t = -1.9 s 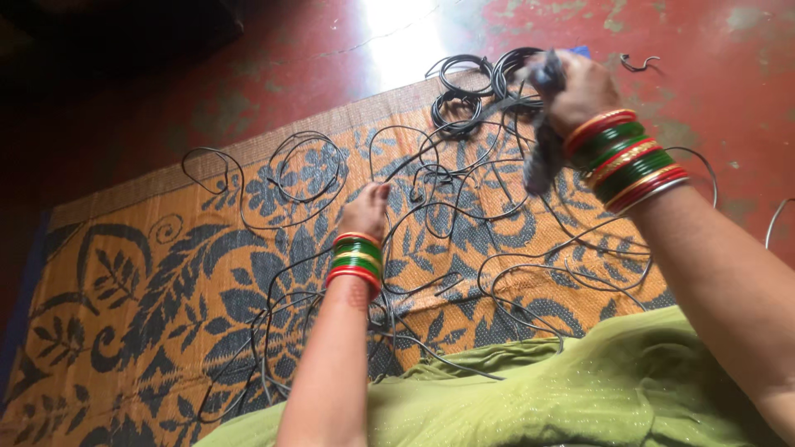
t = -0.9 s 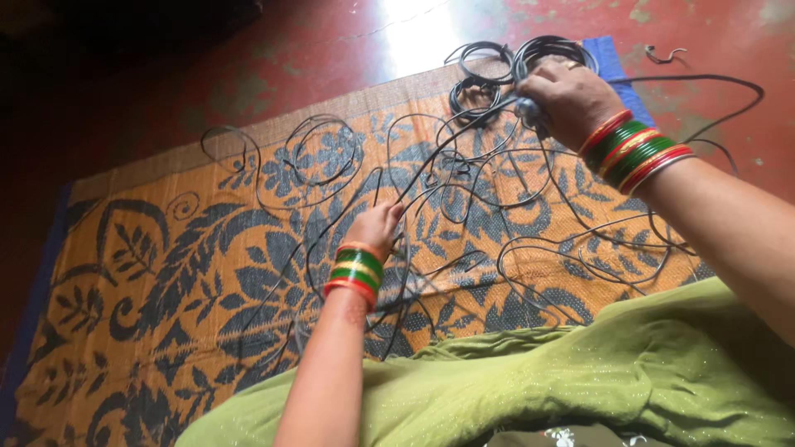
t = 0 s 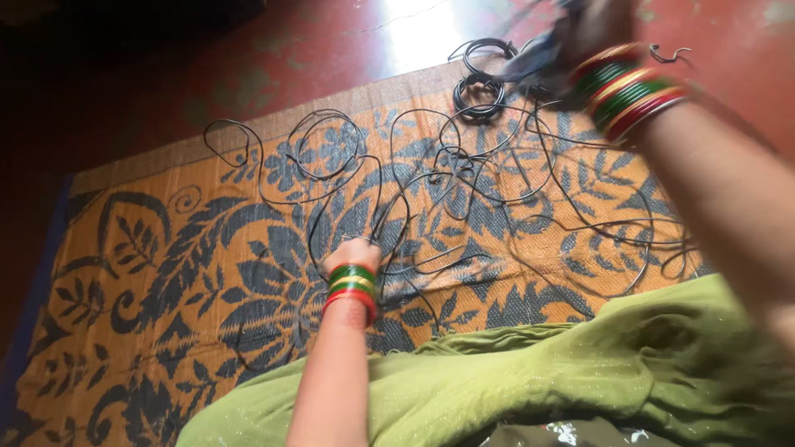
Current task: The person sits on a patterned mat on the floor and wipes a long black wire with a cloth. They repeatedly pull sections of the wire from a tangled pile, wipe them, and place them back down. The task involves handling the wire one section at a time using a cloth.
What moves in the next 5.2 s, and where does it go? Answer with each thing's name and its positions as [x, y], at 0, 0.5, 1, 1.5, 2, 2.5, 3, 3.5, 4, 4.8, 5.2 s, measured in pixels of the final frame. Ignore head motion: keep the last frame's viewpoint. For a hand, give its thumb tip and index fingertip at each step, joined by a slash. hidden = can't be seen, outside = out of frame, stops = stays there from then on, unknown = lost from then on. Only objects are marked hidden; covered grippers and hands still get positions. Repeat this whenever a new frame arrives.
blue-grey cloth: [537, 58] [532, 88] [440, 192] [506, 55] [431, 211] [428, 161] [472, 146] [558, 260] [570, 257] [576, 273] [632, 240]
long tangled black wire: [416, 192] [409, 173] [398, 193] [403, 156] [406, 206] [396, 193] [428, 185] [450, 201] [459, 212] [466, 210] [476, 210]
left hand: [373, 244]/[365, 249] [375, 226]/[368, 245] [385, 221]/[380, 237] [376, 223]/[371, 245] [399, 219]/[393, 235] [410, 214]/[424, 241] [418, 203]/[426, 222] [437, 219]/[427, 230] [429, 218]/[436, 227] [429, 214]/[435, 222] [465, 227]/[467, 234]
right hand: [522, 39]/[526, 30] [455, 114]/[454, 123] [436, 185]/[425, 170] [504, 57]/[502, 37] [401, 189]/[406, 181] [405, 135]/[398, 124] [462, 132]/[457, 121] [555, 267]/[558, 265] [560, 247]/[560, 241] [588, 284]/[593, 278] [627, 216]/[632, 215]

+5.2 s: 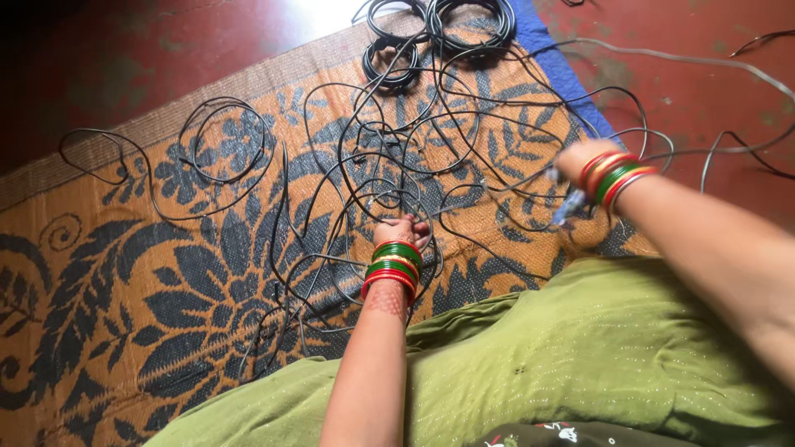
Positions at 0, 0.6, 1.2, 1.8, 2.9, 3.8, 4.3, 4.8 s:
blue-grey cloth: [566, 199] [405, 157] [338, 161] [499, 43] [502, 191] [388, 164] [571, 33] [589, 102]
long tangled black wire: [416, 192] [366, 182] [359, 182] [375, 162] [400, 201] [370, 216] [358, 201] [360, 204]
left hand: [408, 212]/[411, 218] [353, 201]/[350, 206] [359, 190]/[354, 193] [354, 198]/[360, 225] [318, 200]/[340, 218] [401, 266]/[373, 254] [282, 255]/[287, 261] [271, 301]/[228, 282]
right hand: [559, 176]/[563, 175] [419, 160]/[392, 156] [328, 164]/[348, 149] outside [512, 187]/[514, 187] [368, 90]/[364, 93] outside [637, 33]/[623, 38]

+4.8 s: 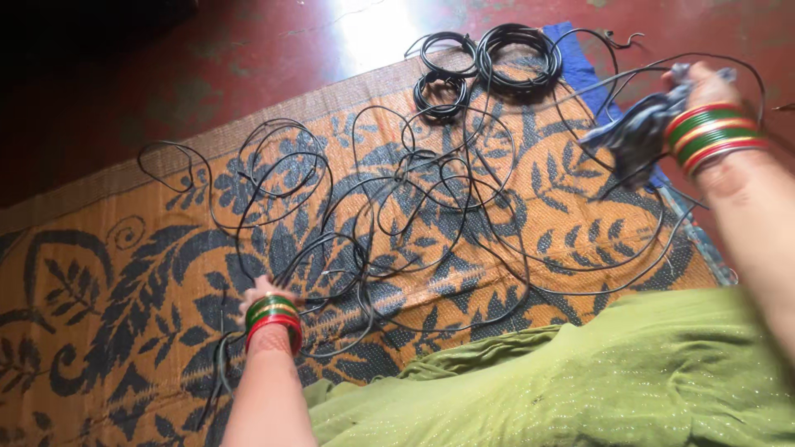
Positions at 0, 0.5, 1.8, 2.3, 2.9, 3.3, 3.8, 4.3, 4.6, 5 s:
blue-grey cloth: [636, 134] [472, 209] hidden [612, 113] [528, 109] [498, 131] [496, 154] [484, 157] [457, 178] [454, 199]
long tangled black wire: [397, 217] [391, 198] [367, 200] [380, 206] [402, 188] [385, 199] [369, 204] [339, 192] [338, 179] [342, 183]
left hand: [304, 303]/[266, 280] [360, 243]/[353, 237] [263, 227]/[254, 240] [279, 222]/[264, 210] [466, 319]/[456, 298] [477, 314]/[477, 317] [320, 228]/[308, 218] [241, 186]/[250, 201] [256, 185]/[267, 201] [278, 197]/[289, 208]
right hand: [693, 69]/[677, 73] [457, 173]/[443, 171] unknown

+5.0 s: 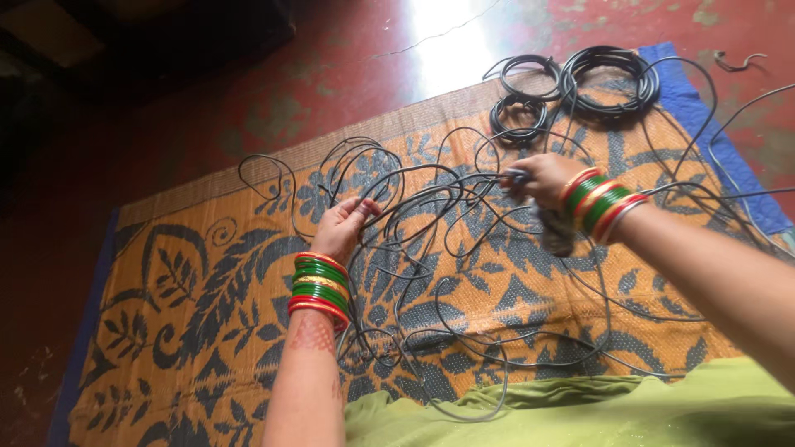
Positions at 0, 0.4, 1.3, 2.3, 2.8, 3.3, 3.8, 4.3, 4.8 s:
blue-grey cloth: [547, 217] [528, 229] [524, 251] [529, 252] [538, 258] [515, 272] [523, 269] [536, 247] [540, 259]
long tangled black wire: [429, 192] [433, 192] [433, 198] [459, 200] [455, 198] [458, 199] [450, 200] [458, 191] [460, 190]
left hand: [366, 202]/[376, 214] [382, 208]/[388, 222] [381, 207]/[390, 228] [455, 203]/[439, 221] [424, 194]/[430, 204] [437, 203]/[450, 215] [399, 203]/[410, 212] [404, 222]/[408, 248] [379, 204]/[394, 225]
right hand: [513, 187]/[504, 186] [477, 198]/[478, 187] [467, 225]/[478, 198] [473, 221]/[481, 206] [474, 209]/[488, 200] [454, 214]/[460, 232] [485, 208]/[489, 225] [512, 190]/[523, 200] [508, 214]/[512, 219]

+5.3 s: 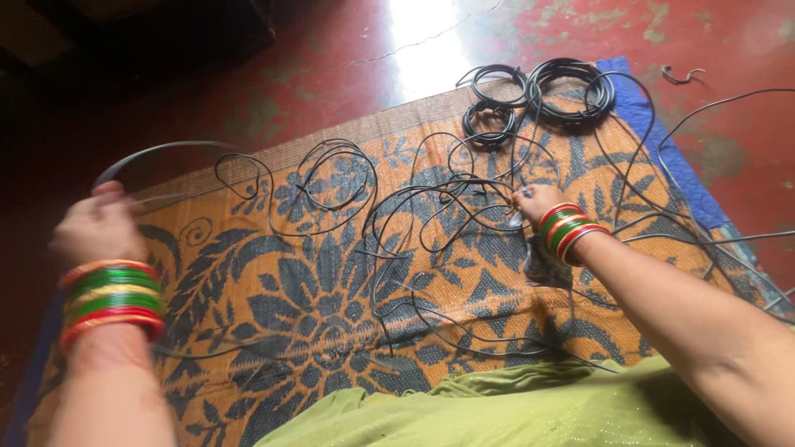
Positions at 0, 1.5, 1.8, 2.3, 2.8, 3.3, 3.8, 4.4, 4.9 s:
blue-grey cloth: [537, 248] [558, 204] [556, 213] [551, 225] [547, 215] [540, 212] [530, 211] stops
long tangled black wire: [441, 192] [444, 180] [434, 183] [437, 182] [439, 179] [438, 176] [445, 171] [446, 176] [447, 178]
left hand: [126, 211]/[131, 207] [366, 262]/[372, 246] [365, 277]/[362, 265] [373, 286]/[356, 269] [395, 282]/[390, 278] [400, 270]/[398, 265] [409, 275]/[409, 268] [415, 274]/[424, 260] [356, 242]/[356, 248]
right hand: [514, 194]/[521, 204] [544, 163]/[552, 161] [536, 167]/[543, 167] [531, 168]/[535, 170] [528, 165]/[533, 166] [530, 160]/[530, 161] [520, 156]/[518, 157] [522, 147]/[515, 150] [517, 156]/[510, 156]

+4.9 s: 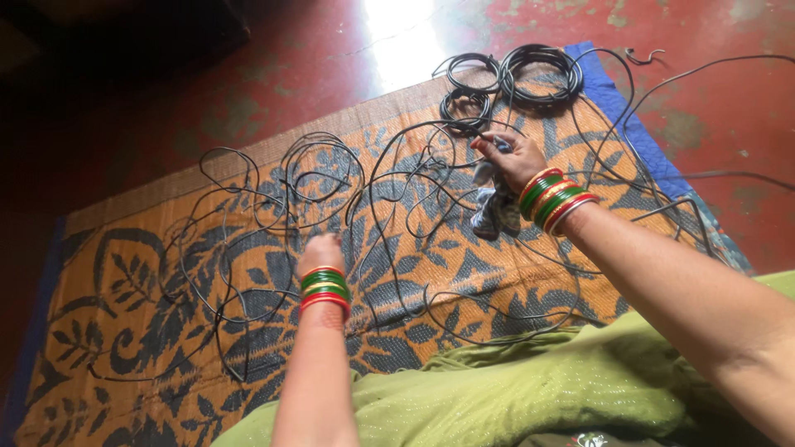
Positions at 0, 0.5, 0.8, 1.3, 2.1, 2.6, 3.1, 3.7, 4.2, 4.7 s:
blue-grey cloth: [492, 196] [491, 194] [504, 168] [460, 142] [401, 181] [418, 188] [500, 186] [403, 191] [421, 193] [501, 218]
long tangled black wire: [416, 168] [413, 169] [403, 162] [398, 149] [403, 191] [413, 197] [431, 180] [438, 204] [419, 201] [441, 193]
left hand: [333, 235]/[334, 241] [366, 238]/[345, 206] [391, 226]/[398, 227] [378, 215]/[383, 204] [391, 205]/[394, 202] [405, 195]/[406, 193] [387, 210]/[387, 208] [433, 220]/[421, 219] [428, 214]/[423, 215] [391, 202]/[385, 207]
right hand: [480, 143]/[473, 144] [481, 141]/[472, 145] [504, 107]/[508, 86] [492, 86]/[497, 61] [401, 185]/[407, 168] [420, 200]/[424, 179] [519, 143]/[519, 148] [404, 200]/[405, 181] [426, 223]/[417, 201] [509, 214]/[511, 203]

